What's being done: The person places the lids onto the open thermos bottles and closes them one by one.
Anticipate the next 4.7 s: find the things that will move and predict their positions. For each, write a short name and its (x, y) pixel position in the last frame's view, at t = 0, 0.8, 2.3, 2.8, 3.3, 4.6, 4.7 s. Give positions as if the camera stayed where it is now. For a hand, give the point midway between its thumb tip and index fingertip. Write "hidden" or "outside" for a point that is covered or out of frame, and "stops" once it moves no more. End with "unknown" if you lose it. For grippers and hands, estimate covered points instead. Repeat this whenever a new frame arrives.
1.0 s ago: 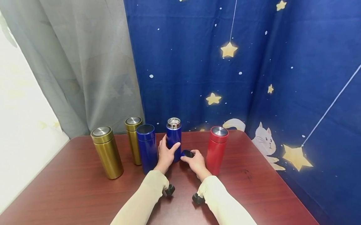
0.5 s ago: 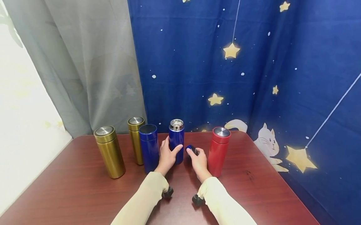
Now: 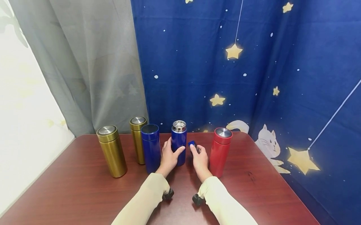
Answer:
blue thermos lid: (193, 146) (195, 138) (190, 127) (189, 126) (184, 128) (181, 131) (181, 131)
blue thermos bottle: (179, 144) (180, 146) (180, 149) (181, 150) (181, 152) stops
left hand: (174, 141) (175, 144) (177, 147) (177, 148) (177, 150) (178, 142) (178, 141)
right hand: (191, 146) (194, 138) (188, 125) (185, 124) (178, 126) (177, 131) (177, 131)

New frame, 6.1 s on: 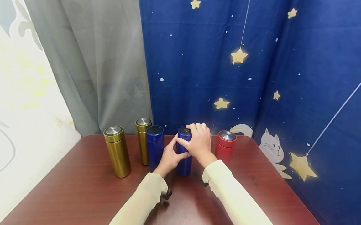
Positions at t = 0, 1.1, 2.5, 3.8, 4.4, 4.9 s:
right hand: (179, 133) (193, 129) (179, 134) (180, 135) (179, 134) (178, 133)

